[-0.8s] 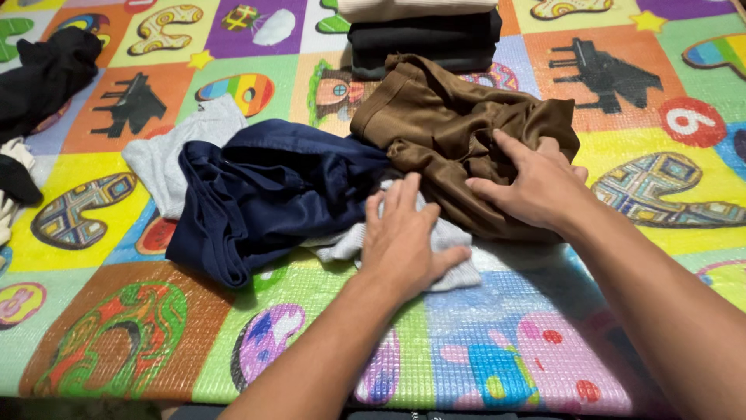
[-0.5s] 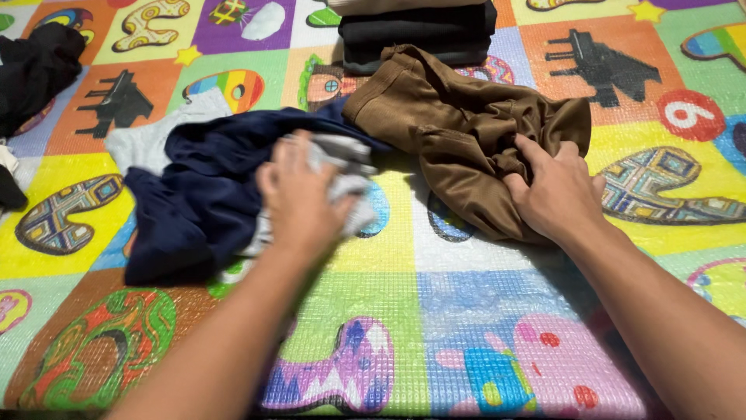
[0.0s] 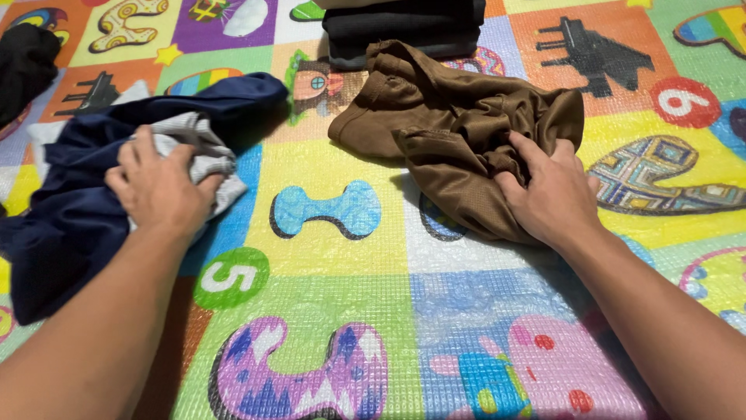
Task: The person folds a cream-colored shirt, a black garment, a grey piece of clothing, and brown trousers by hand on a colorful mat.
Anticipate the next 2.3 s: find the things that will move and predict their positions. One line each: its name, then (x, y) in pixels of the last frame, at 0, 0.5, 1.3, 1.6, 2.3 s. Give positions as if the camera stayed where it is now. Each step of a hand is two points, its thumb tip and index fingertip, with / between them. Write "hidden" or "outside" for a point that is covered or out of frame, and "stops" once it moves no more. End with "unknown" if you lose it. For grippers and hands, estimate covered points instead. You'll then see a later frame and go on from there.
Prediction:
brown trousers: (460, 140) (456, 145) (392, 186) (383, 219) (404, 224)
navy blue garment: (87, 192) (51, 183) (40, 218) stops
light grey garment: (192, 163) (136, 160) (149, 191) stops
left hand: (222, 182)/(195, 155) (184, 187)/(136, 154) (255, 133)/(287, 127) (251, 191)/(305, 184) (341, 168)/(355, 163)
right hand: (500, 178)/(515, 135) (508, 170)/(515, 152) (512, 157)/(505, 170) (501, 156)/(521, 129) (471, 114)/(445, 119)

